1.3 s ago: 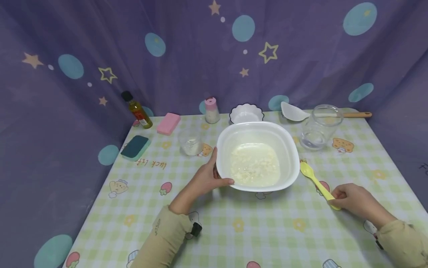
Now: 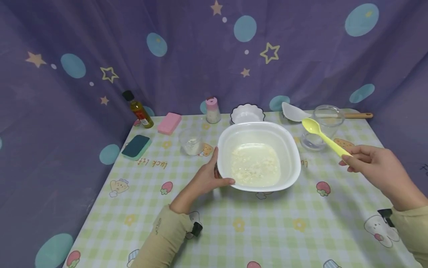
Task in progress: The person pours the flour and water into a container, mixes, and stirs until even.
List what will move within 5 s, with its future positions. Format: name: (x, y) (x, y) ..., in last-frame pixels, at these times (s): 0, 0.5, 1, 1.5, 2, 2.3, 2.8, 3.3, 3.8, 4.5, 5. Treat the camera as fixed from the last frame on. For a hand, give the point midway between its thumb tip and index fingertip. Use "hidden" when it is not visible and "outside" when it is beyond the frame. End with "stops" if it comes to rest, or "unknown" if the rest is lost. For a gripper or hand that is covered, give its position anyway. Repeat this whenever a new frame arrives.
yellow plastic spoon: (328, 140) (299, 147) (284, 147) (286, 151) (281, 163) (270, 168) (254, 163) (257, 149) (275, 144) (282, 162) (261, 168)
right hand: (335, 155) (308, 151) (291, 146) (290, 146) (283, 156) (274, 160) (260, 157) (262, 147) (279, 142) (286, 155) (267, 160)

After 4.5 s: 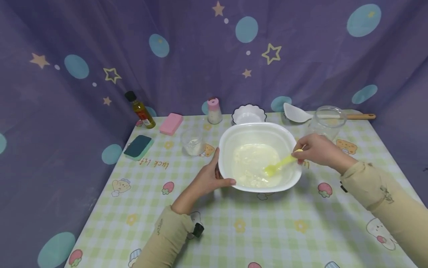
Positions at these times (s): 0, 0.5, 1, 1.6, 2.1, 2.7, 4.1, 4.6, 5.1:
yellow plastic spoon: (284, 162) (262, 168) (255, 154) (282, 145) (290, 159) (265, 171) (285, 150) (282, 167) (260, 167)
right hand: (287, 156) (268, 161) (263, 151) (286, 143) (292, 153) (270, 162) (290, 146) (286, 160) (266, 162)

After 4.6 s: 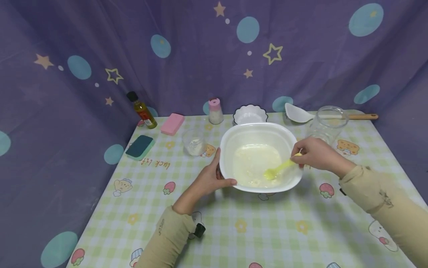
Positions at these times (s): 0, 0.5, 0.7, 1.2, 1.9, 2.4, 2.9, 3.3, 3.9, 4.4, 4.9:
yellow plastic spoon: (284, 167) (261, 167) (257, 161) (274, 146) (288, 162) (262, 171) (261, 151) (282, 146) (290, 160) (269, 171) (254, 161)
right hand: (287, 160) (267, 162) (264, 157) (279, 145) (290, 158) (269, 166) (267, 152) (287, 144) (290, 156) (272, 165) (259, 156)

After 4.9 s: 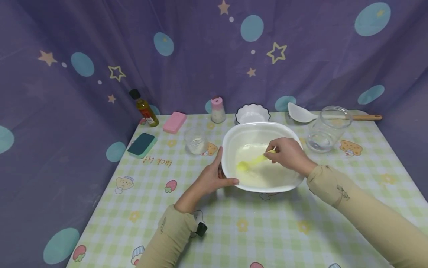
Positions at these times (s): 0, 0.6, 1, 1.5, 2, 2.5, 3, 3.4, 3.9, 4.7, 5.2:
yellow plastic spoon: (257, 160) (274, 148) (287, 154) (285, 168) (263, 167) (263, 154) (284, 154) (292, 164) (265, 170) (267, 147) (287, 150)
right hand: (262, 155) (280, 145) (292, 151) (289, 165) (268, 162) (269, 150) (290, 151) (294, 159) (271, 166) (272, 146) (291, 146)

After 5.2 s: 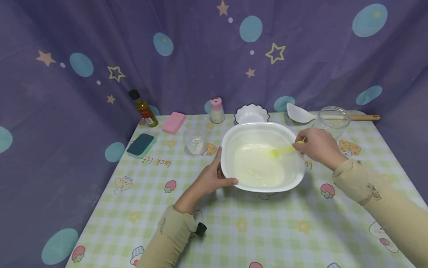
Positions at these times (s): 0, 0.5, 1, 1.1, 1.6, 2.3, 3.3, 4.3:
yellow plastic spoon: (286, 150) (290, 167) (262, 168) (260, 165) (263, 150) (287, 149) (269, 166) (275, 145)
right hand: (290, 146) (291, 161) (268, 162) (265, 160) (269, 148) (291, 146) (275, 160) (280, 144)

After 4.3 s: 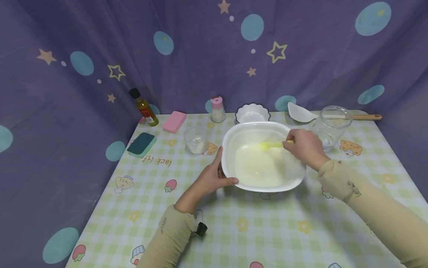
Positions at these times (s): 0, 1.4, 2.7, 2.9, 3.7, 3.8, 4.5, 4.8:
yellow plastic spoon: (276, 144) (281, 171) (269, 146) (277, 144) (294, 159) (294, 163) (276, 171) (264, 167)
right hand: (281, 143) (282, 164) (275, 145) (282, 144) (298, 156) (298, 158) (281, 165) (271, 162)

